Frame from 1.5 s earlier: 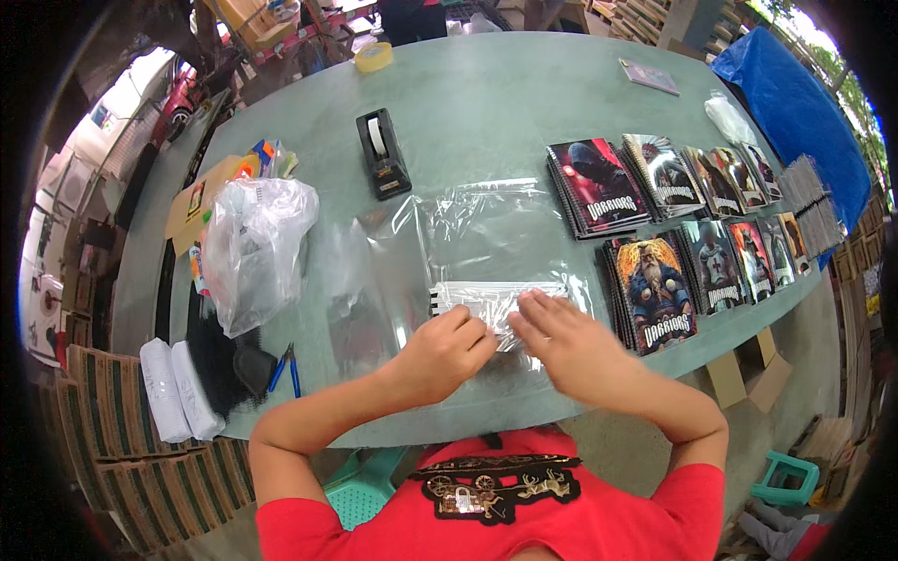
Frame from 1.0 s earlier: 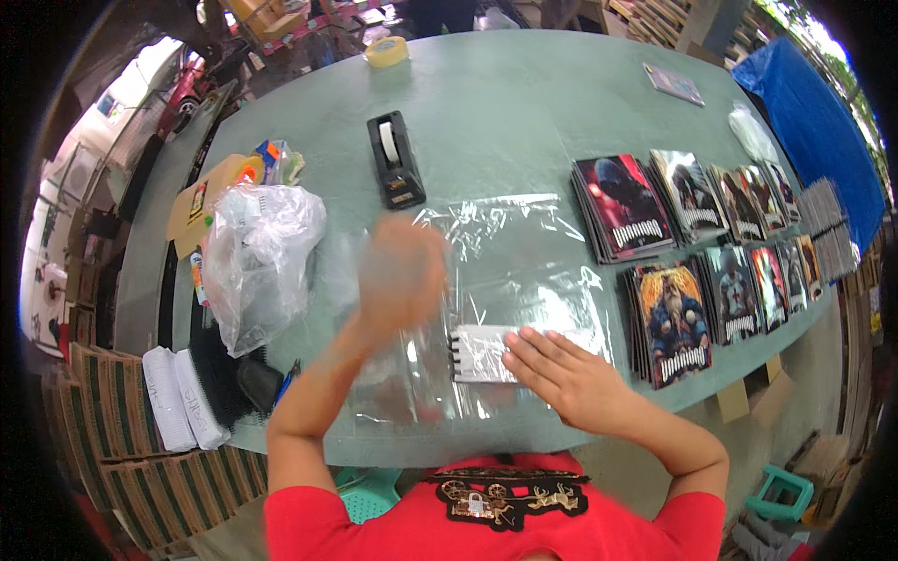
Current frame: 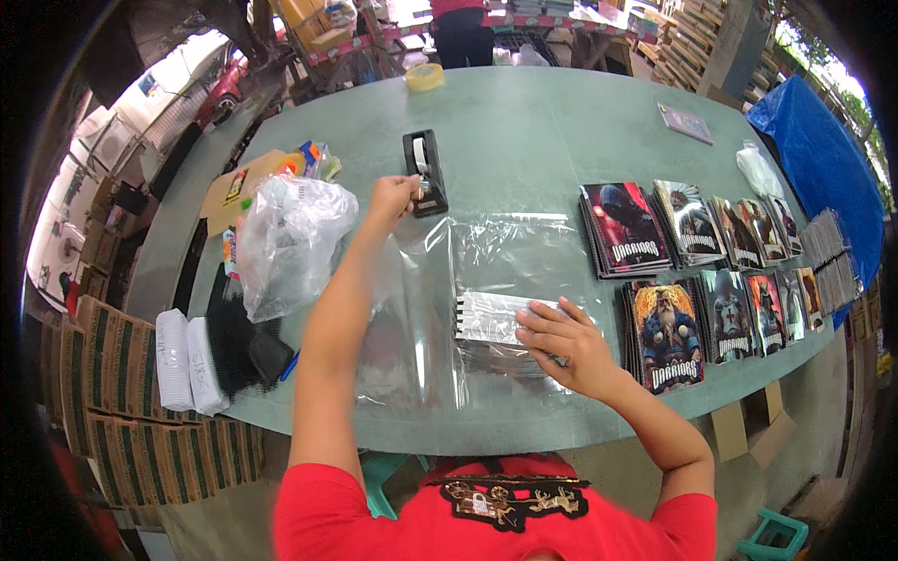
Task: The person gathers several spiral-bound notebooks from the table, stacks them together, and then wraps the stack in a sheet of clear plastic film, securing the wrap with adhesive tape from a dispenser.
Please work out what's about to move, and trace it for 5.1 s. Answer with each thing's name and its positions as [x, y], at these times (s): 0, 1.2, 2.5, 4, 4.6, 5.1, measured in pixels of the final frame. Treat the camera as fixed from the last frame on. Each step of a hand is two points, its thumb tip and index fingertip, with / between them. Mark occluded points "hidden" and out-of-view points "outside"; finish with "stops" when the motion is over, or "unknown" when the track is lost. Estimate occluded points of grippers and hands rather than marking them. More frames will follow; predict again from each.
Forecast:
plastic-wrapped bundle of spiral notebooks: [516, 324] [518, 320] [603, 418] [848, 276] [854, 270] [854, 270]
stack of spiral notebooks with black back cover: hidden hidden hidden hidden [738, 253] [742, 310]
left hand: [413, 176]/[415, 185] [424, 189]/[417, 201] [594, 508]/[606, 445] [627, 237]/[607, 231] [727, 246]/[709, 235] [713, 278]/[720, 270]
right hand: [536, 356]/[519, 335] [540, 355]/[525, 335] [619, 412]/[575, 407] [859, 282]/[857, 275] [736, 260]/[726, 258] [758, 297]/[744, 297]

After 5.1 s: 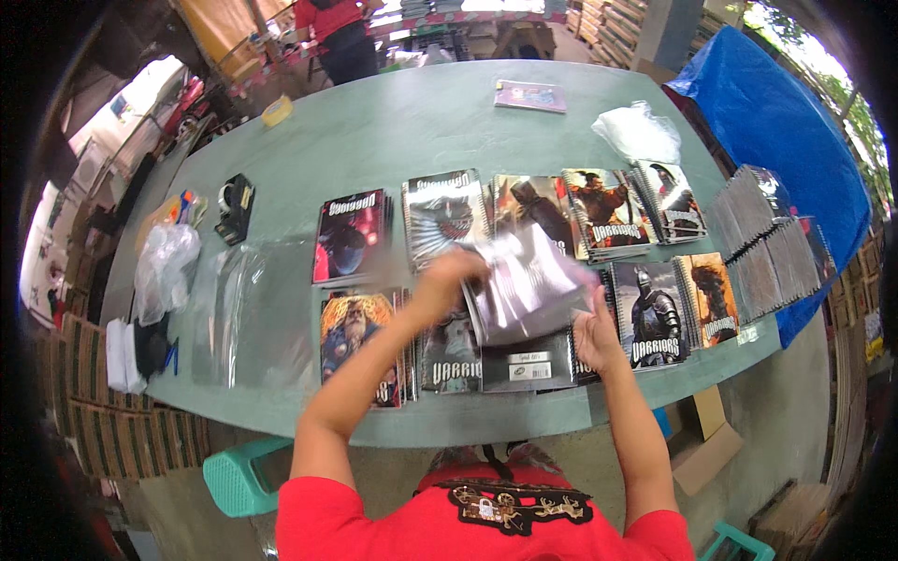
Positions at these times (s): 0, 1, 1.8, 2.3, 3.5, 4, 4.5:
stack of spiral notebooks with black back cover: [530, 323] [585, 317] [628, 331] [640, 342] [699, 325] [720, 315] [713, 334]
left hand: [466, 281]/[477, 271] [320, 335]/[290, 332] [554, 345]/[531, 307] [524, 233]/[487, 203] [685, 229]/[668, 225] [684, 277]/[694, 275] [660, 189]/[646, 174]
right hand: [569, 305]/[553, 304] [614, 321]/[607, 295] [656, 338]/[651, 310] [664, 330]/[659, 316] [727, 325]/[714, 308] [740, 317]/[722, 317] [740, 336]/[724, 327]

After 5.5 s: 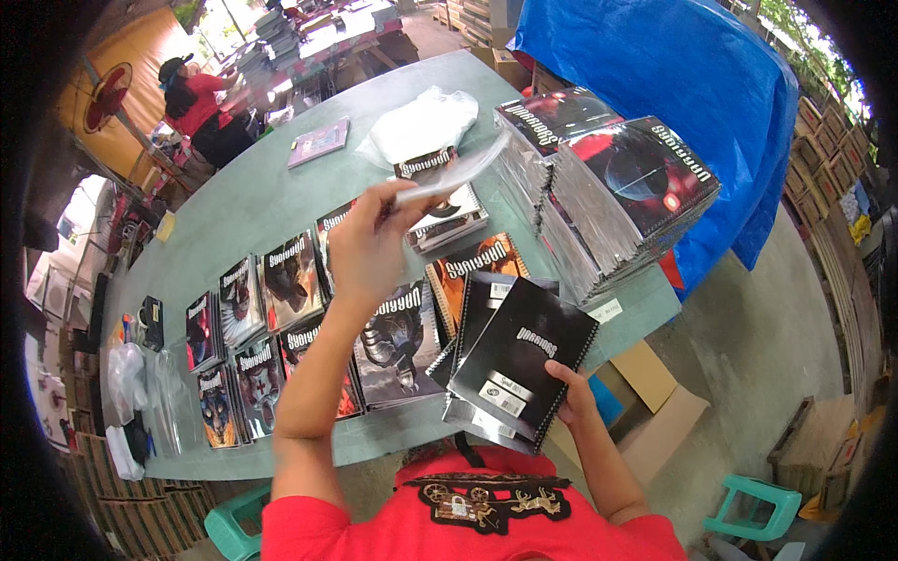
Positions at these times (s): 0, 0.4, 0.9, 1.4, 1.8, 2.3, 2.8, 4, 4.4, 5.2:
stack of spiral notebooks with black back cover: [522, 360] [508, 369] [263, 477] [157, 450] [152, 440] [168, 428] [165, 425] [175, 403] stops
clear plastic film sheet: [171, 400] [171, 400] [171, 400] [171, 400] [171, 400] [171, 400] [171, 400] [183, 409] [192, 405] [166, 406]
left hand: [410, 228]/[407, 204] [447, 401]/[465, 383] [236, 490]/[238, 461] [166, 479]/[151, 456] [156, 457]/[148, 436] [172, 449]/[157, 419] [167, 443]/[156, 417] [168, 420]/[181, 409] stops
right hand: [547, 365]/[540, 349] [542, 360]/[533, 344] [273, 458]/[279, 448] [172, 463]/[160, 422] [156, 450]/[152, 411] [175, 447]/[171, 408] [170, 444]/[170, 412] [201, 399]/[207, 391] [218, 423]/[230, 406] [181, 398]/[187, 399]

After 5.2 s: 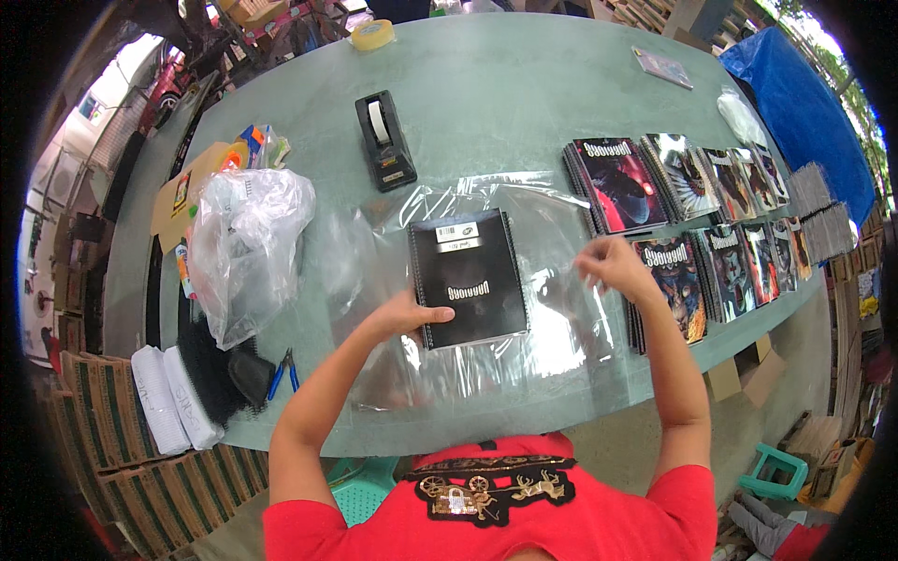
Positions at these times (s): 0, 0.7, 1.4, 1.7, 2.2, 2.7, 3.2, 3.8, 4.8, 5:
clear plastic film sheet: [474, 288] [453, 287] [443, 291] [445, 294] [465, 286] stops
left hand: [449, 316]/[438, 289] [454, 254]/[433, 224] [345, 279]/[338, 273] [367, 291]/[357, 289] [477, 302]/[465, 299] [418, 188]/[422, 177] [399, 158]/[402, 165] [369, 178]/[359, 182] [477, 263]/[466, 260] [456, 246]/[448, 261]
right hand: [573, 270]/[577, 273] [457, 305]/[460, 308] [459, 332]/[452, 296] [465, 311]/[452, 287] [473, 330]/[459, 249] [475, 338]/[468, 292] [466, 308]/[462, 276] [468, 315]/[460, 233] [471, 311]/[464, 240] [471, 311]/[457, 254]

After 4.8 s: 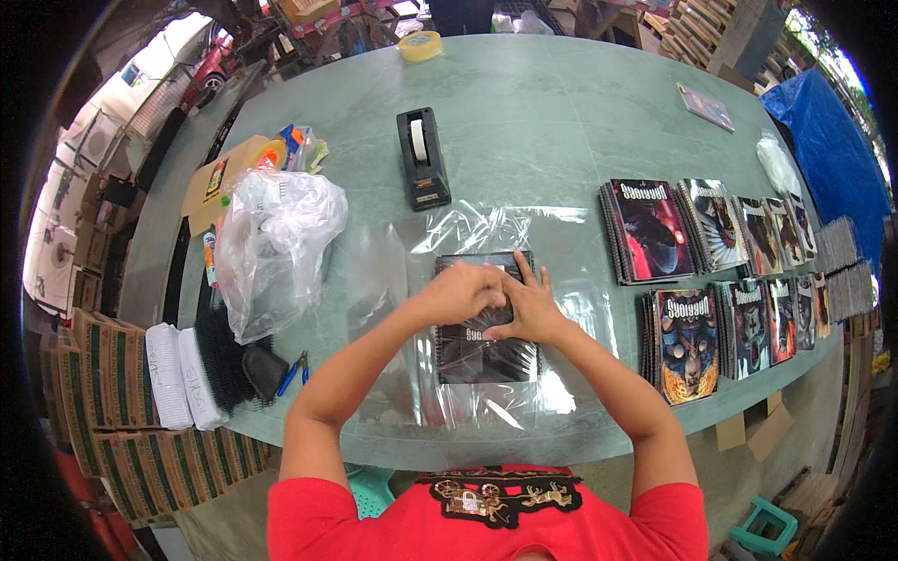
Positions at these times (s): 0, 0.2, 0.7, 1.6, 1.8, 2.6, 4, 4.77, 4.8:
stack of spiral notebooks with black back cover: [485, 317] [484, 316] [483, 318] [487, 318] [485, 318] [486, 317] [502, 325] stops
clear plastic film sheet: [485, 317] [484, 316] [483, 318] [487, 318] [485, 318] [486, 317] [501, 336] stops
left hand: [499, 296]/[489, 291] [481, 279]/[471, 292] [460, 296]/[445, 301] [467, 295]/[451, 292] [457, 288]/[440, 283] [498, 303]/[476, 295] [457, 461]/[500, 430] [450, 365]/[475, 343] [455, 362]/[478, 341]
right hand: [487, 341]/[490, 269] [488, 341]/[482, 282] [492, 300]/[484, 290] [494, 292]/[498, 291] [490, 297]/[499, 294] [490, 328]/[494, 258] [548, 357]/[555, 334] [522, 367]/[504, 348] [523, 366]/[505, 347]

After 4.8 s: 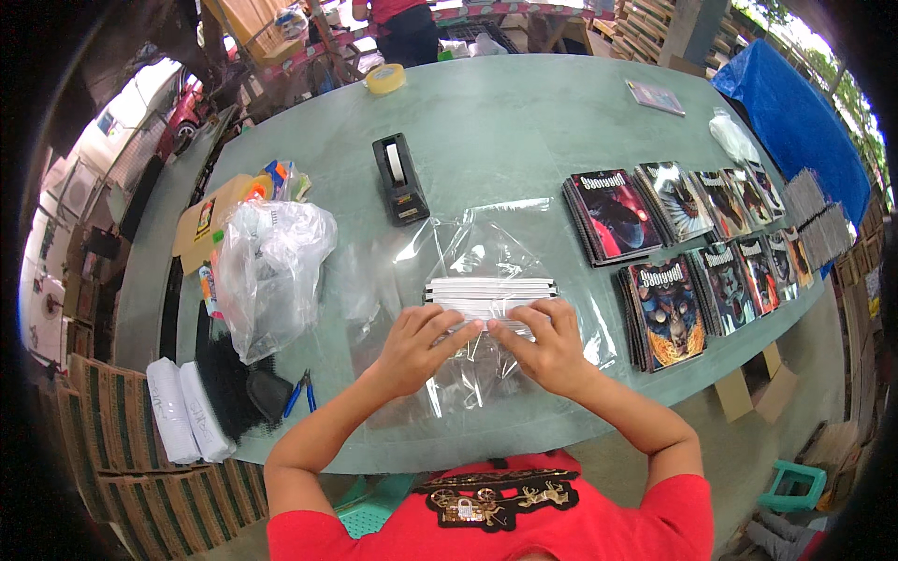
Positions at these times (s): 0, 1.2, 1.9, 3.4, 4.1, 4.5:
left hand: [451, 351]/[470, 324] [483, 298]/[488, 290] [437, 335]/[441, 300] [398, 184]/[396, 195] [492, 337]/[493, 349] [590, 396]/[581, 401]
right hand: [514, 342]/[495, 325] [510, 343]/[494, 324] [506, 329]/[503, 318] [518, 349]/[485, 320] [513, 332]/[483, 309] [472, 334]/[436, 271]

